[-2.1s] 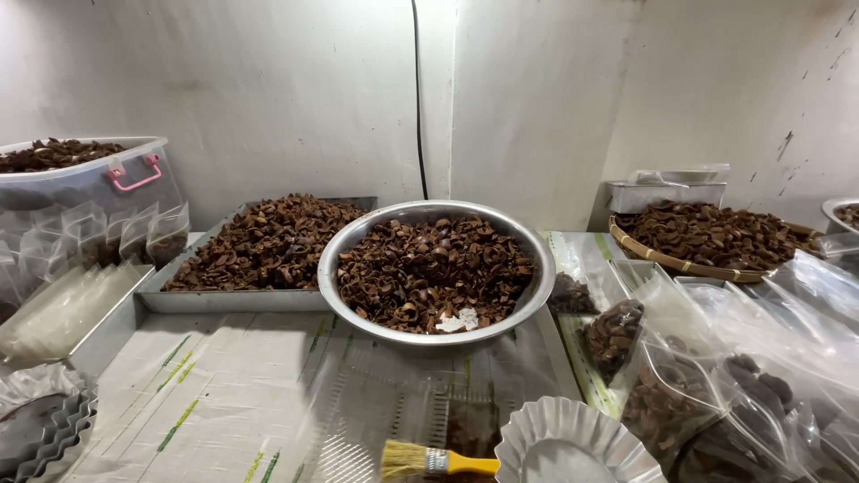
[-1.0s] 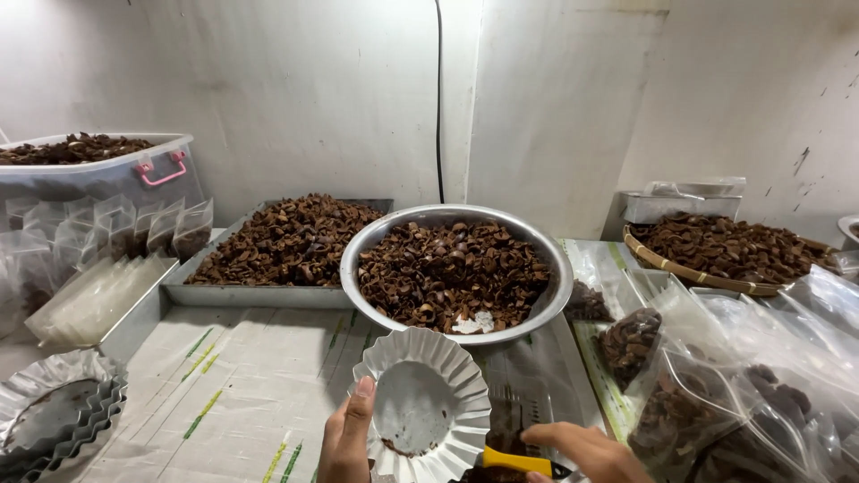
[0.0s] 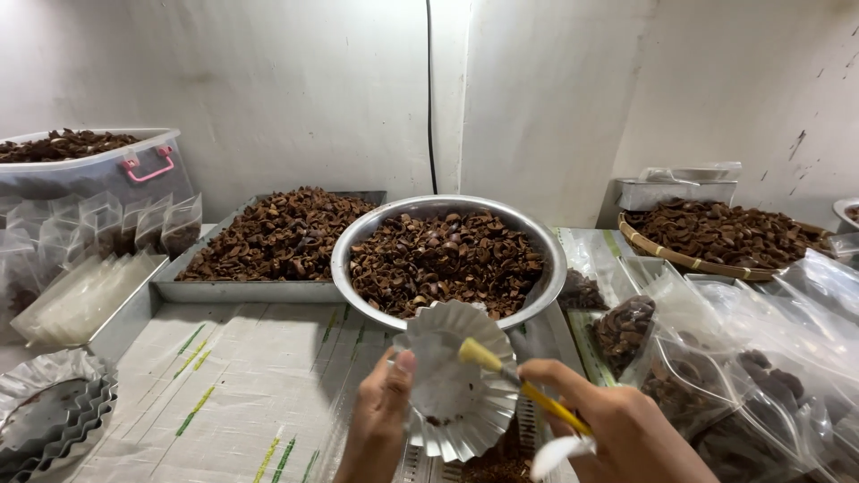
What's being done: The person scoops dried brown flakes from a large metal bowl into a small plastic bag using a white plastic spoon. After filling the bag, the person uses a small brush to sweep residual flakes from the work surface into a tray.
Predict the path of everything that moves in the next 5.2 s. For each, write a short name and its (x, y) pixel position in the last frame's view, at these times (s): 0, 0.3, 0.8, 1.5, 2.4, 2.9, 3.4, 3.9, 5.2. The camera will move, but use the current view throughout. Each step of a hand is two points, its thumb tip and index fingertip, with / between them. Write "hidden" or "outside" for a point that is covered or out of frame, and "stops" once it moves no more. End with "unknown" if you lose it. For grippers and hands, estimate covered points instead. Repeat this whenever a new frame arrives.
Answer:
fluted metal tin: (451, 380) (473, 370) (484, 367) (492, 372) (498, 390) (495, 378) (502, 376) (507, 369) (518, 362)
yellow-handled brush: (513, 378) (464, 381) (476, 409) (524, 376) (530, 387) (499, 412) (570, 377) (532, 416) (524, 413)
white plastic spoon: (557, 453) (528, 476) (536, 474) (545, 471) hidden hidden outside (592, 431) (618, 417)
left hand: (403, 361)/(409, 344) (438, 360)/(446, 343) (444, 361)/(466, 352) (466, 372)/(472, 346) (462, 378)/(472, 344) (467, 361)/(479, 326) (485, 373)/(490, 331) (483, 381)/(489, 339) (479, 380)/(490, 337)
right hand: (569, 444)/(525, 384) (508, 449)/(478, 380) (526, 448)/(485, 409) (554, 453)/(525, 386) (564, 453)/(525, 400) (519, 465)/(489, 429) outside/(559, 373) (550, 463)/(535, 466) (545, 455)/(531, 435)

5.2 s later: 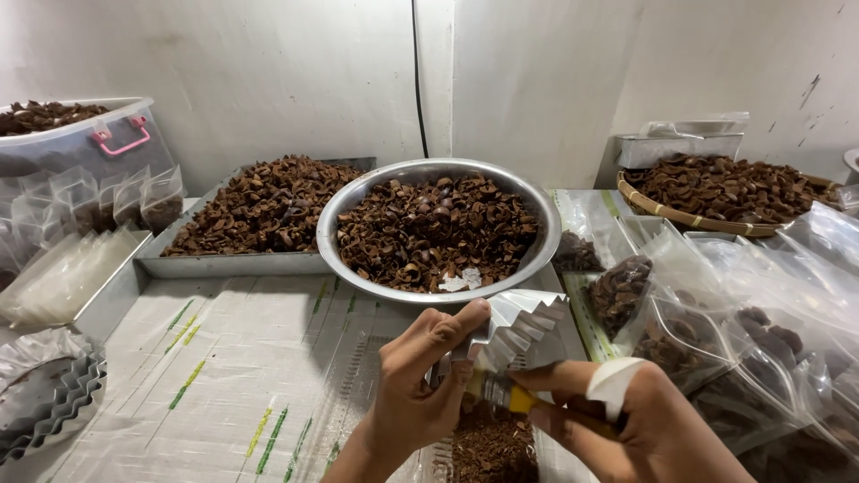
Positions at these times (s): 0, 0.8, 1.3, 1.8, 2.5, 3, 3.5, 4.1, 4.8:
fluted metal tin: (507, 330) (505, 328) (503, 331) (494, 324) (506, 328) (509, 332) (506, 319) (502, 338) (438, 416)
yellow-handled brush: (499, 392) (550, 352) (496, 416) (550, 323) (490, 415) (494, 449) (545, 367) (579, 340) (532, 378)
white plastic spoon: (613, 382) (587, 457) (624, 419) (550, 465) (586, 469) (609, 472) (540, 469) (620, 473) (551, 436)
left hand: (467, 350)/(477, 305) (473, 353)/(475, 308) (468, 357)/(468, 313) (470, 343)/(469, 299) (477, 355)/(472, 309) (470, 362)/(472, 316) (473, 364)/(473, 315) (468, 373)/(467, 327) (391, 403)/(407, 401)
right hand: (538, 422)/(523, 402) (573, 404)/(563, 376) (532, 446)/(504, 412) (581, 391)/(564, 352) (551, 432)/(528, 409) (532, 481)/(506, 448) (565, 436)/(549, 394) (584, 378)/(591, 336) unknown

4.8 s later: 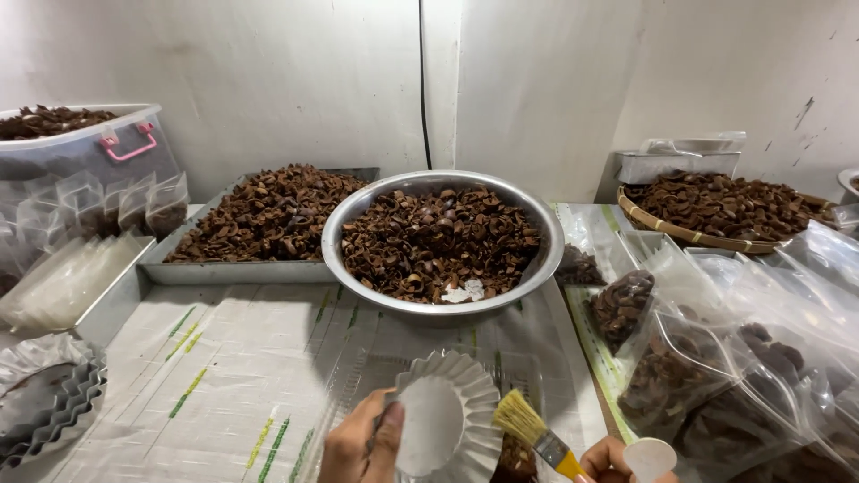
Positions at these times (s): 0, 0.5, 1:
fluted metal tin: (440, 421) (377, 412) (247, 372)
yellow-handled brush: (534, 385) (513, 401) (374, 396)
white plastic spoon: (553, 443) (526, 431) (354, 426)
clear plastic clamshell tray with crumbs: (507, 453) (460, 441) (312, 436)
left hand: (395, 408)/(409, 407) (316, 406)/(336, 428) (186, 372)/(195, 433)

